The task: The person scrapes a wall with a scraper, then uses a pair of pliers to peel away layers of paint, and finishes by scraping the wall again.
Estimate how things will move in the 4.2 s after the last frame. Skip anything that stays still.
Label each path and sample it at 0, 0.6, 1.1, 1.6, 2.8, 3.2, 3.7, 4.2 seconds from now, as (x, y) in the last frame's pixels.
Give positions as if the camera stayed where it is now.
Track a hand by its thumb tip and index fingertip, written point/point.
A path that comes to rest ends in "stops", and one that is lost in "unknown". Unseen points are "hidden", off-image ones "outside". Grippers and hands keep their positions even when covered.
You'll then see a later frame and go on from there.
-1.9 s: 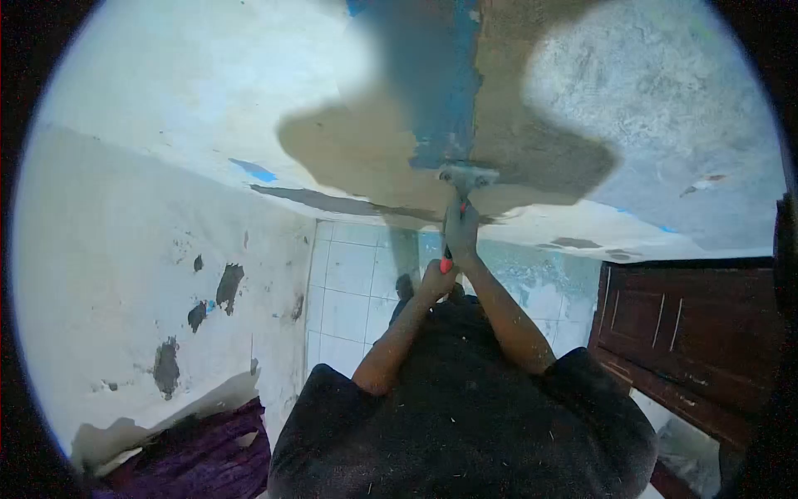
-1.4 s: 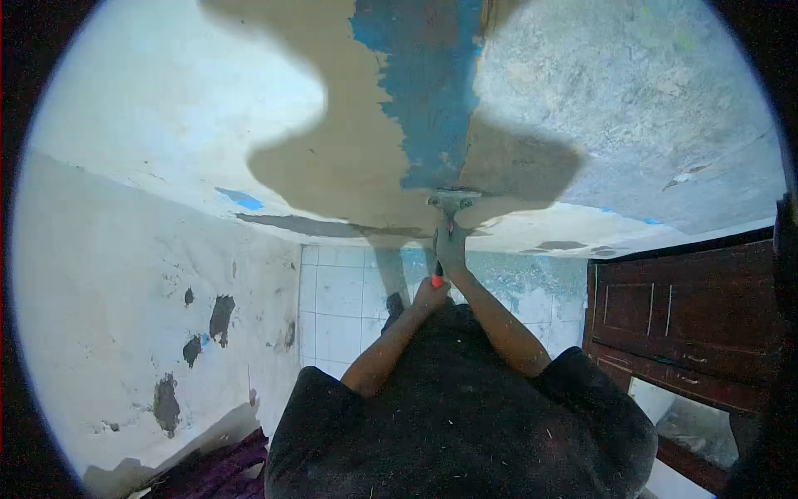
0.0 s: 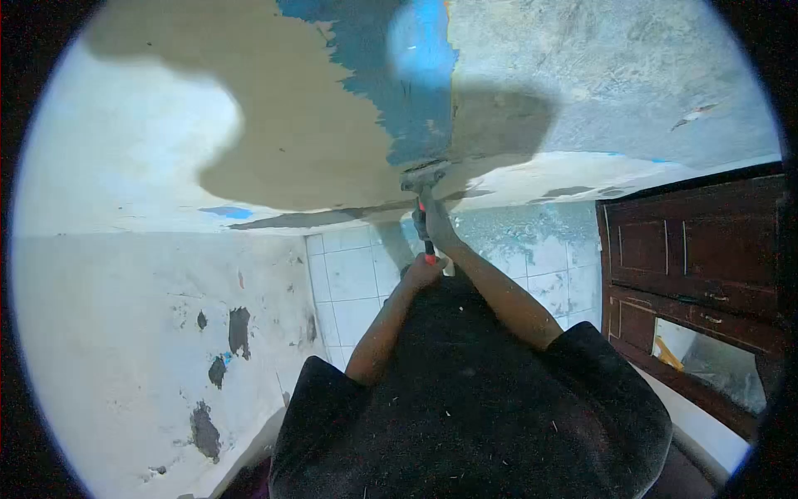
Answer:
paint scraper with red and black handle: (423, 207) (425, 202) (421, 198) (425, 189) (435, 200) (456, 200) (473, 197) (482, 194)
left hand: (445, 260)/(437, 267) (443, 254)/(437, 260) (435, 245)/(434, 249) (437, 249)/(430, 252) (445, 255)/(439, 260) (469, 231)/(471, 230) (480, 216)/(500, 219) (470, 193)/(491, 195)
right hand: (426, 188)/(421, 213) (428, 182)/(423, 207) (418, 182)/(413, 204) (424, 173)/(417, 201) (430, 187)/(425, 213) (443, 195)/(446, 201) (514, 259)/(508, 250) (525, 260)/(530, 259)

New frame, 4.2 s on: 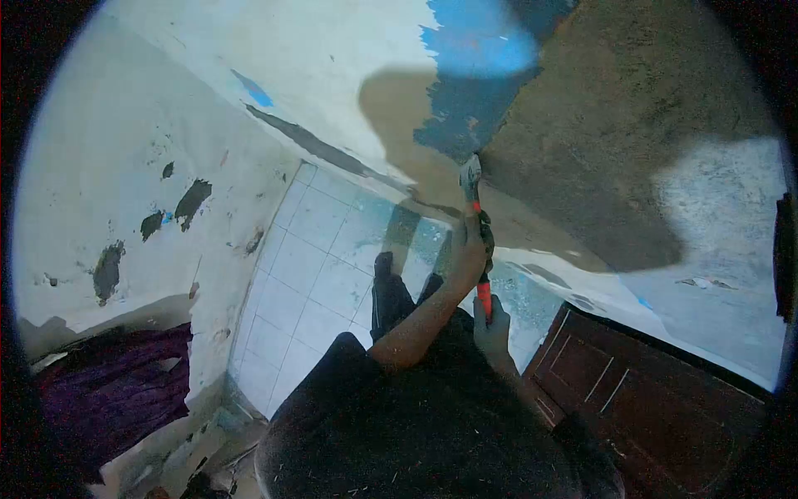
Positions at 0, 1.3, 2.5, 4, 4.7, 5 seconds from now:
paint scraper with red and black handle: (479, 220) (491, 221) (485, 215) (461, 207) (468, 206) (444, 197)
left hand: (470, 211)/(486, 226) (477, 207)/(491, 224) (468, 200)/(484, 218) (446, 186)/(467, 204) (452, 192)/(467, 212) (427, 184)/(450, 204)
right hand: (476, 303)/(481, 304) (490, 300)/(494, 303) (493, 295)/(496, 294) (483, 285)/(489, 277) (477, 290)/(482, 287) (464, 279)/(471, 274)

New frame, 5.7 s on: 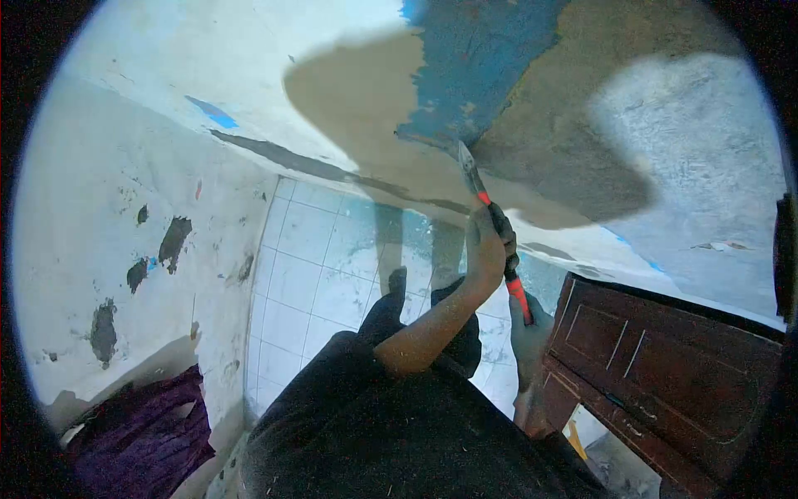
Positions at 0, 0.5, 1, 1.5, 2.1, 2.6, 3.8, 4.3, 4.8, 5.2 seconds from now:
paint scraper with red and black handle: (495, 217) (473, 206) (487, 215) (492, 218) (471, 212) (467, 209) (466, 206) (430, 192) (411, 182) (417, 181)
left hand: (481, 204)/(498, 221) (460, 194)/(477, 211) (471, 203)/(491, 222) (475, 201)/(498, 221) (459, 202)/(475, 219) (450, 194)/(471, 213) (445, 189)/(467, 208) (411, 176)/(433, 188) (389, 166)/(415, 181) (400, 168)/(421, 185)
right hand: (512, 300)/(519, 292) (498, 286)/(505, 280) (502, 301)/(508, 296) (503, 298)/(509, 292) (481, 295)/(486, 293) (483, 288)/(489, 286) (489, 290)/(497, 282) (469, 273)/(478, 268) (451, 268)/(461, 262) (436, 271)/(445, 271)

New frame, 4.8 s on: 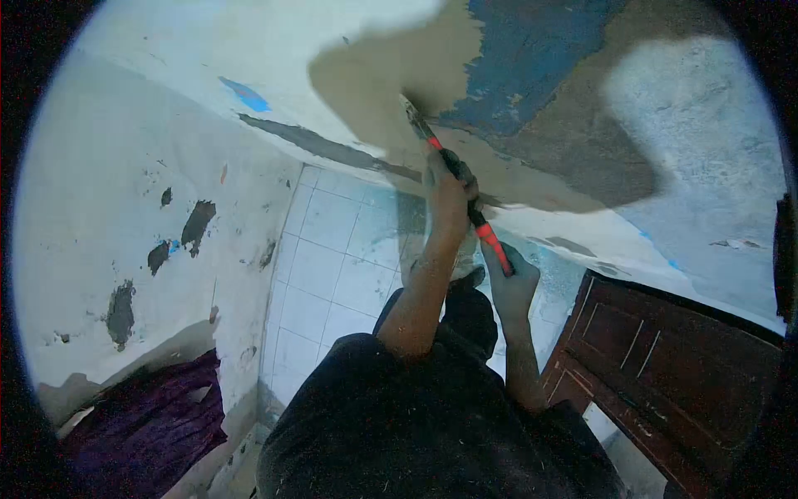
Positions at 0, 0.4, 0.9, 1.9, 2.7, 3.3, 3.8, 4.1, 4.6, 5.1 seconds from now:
paint scraper with red and black handle: (453, 167) (457, 167) (496, 192) (494, 199) (489, 198) (491, 195) (491, 196) (493, 195) (499, 194) (508, 184)
left hand: (432, 151)/(456, 167) (444, 153)/(462, 170) (500, 185)/(505, 199) (501, 184)/(508, 198) (492, 182)/(500, 197) (498, 177)/(503, 196) (501, 179)/(505, 199) (502, 182)/(506, 199) (503, 177)/(507, 197) (522, 160)/(525, 185)
right hand: (488, 252)/(496, 247) (471, 255)/(479, 257) (449, 262)/(452, 266) (441, 261)/(446, 264) (436, 265)/(444, 270) (441, 261)/(447, 267) (453, 255)/(448, 252) (441, 257)/(445, 254) (443, 255)/(446, 264) (451, 251)/(454, 255)

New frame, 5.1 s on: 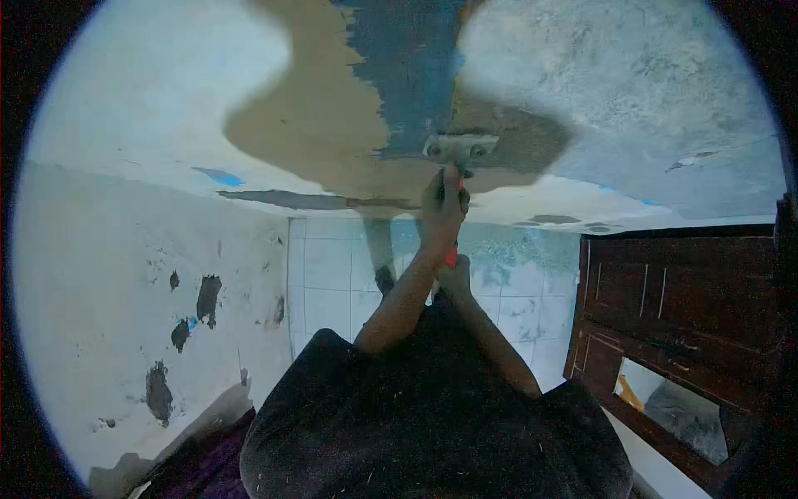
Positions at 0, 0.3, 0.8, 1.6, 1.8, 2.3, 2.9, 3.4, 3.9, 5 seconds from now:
paint scraper with red and black handle: (459, 187) (454, 195) (459, 202) (433, 185) (431, 199) (425, 191) (417, 186) (415, 202) (403, 206) (404, 200)
left hand: (450, 168)/(464, 186) (445, 183)/(459, 202) (452, 189)/(465, 202) (421, 170)/(439, 185) (421, 178)/(435, 195) (416, 171)/(429, 194) (406, 170)/(419, 189) (407, 183)/(415, 202) (391, 187)/(402, 201) (390, 178)/(403, 193)
right hand: (434, 260)/(439, 263) (432, 265)/(436, 273) (437, 265)/(442, 273) (417, 254)/(421, 260) (412, 264)/(413, 264) (397, 267)/(399, 272) (389, 256)/(392, 257) (391, 265)/(390, 270) (381, 266)/(383, 269) (387, 257)/(390, 265)

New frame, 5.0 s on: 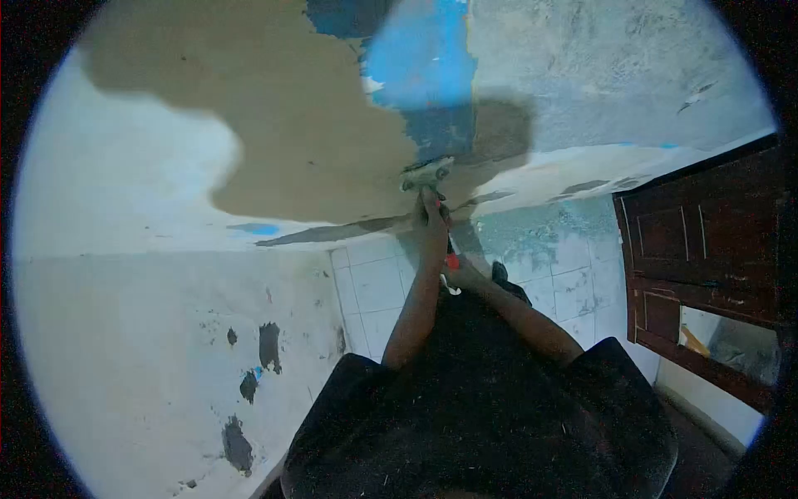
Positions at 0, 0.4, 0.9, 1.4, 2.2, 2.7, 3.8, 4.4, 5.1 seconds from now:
right hand: (440, 267)/(444, 273) (440, 273)/(449, 280) (437, 262)/(444, 274) (436, 266)/(444, 273) (438, 269)/(445, 276) (438, 268)/(446, 275) (448, 270)/(458, 276) (446, 261)/(455, 265) (452, 267)/(463, 272)

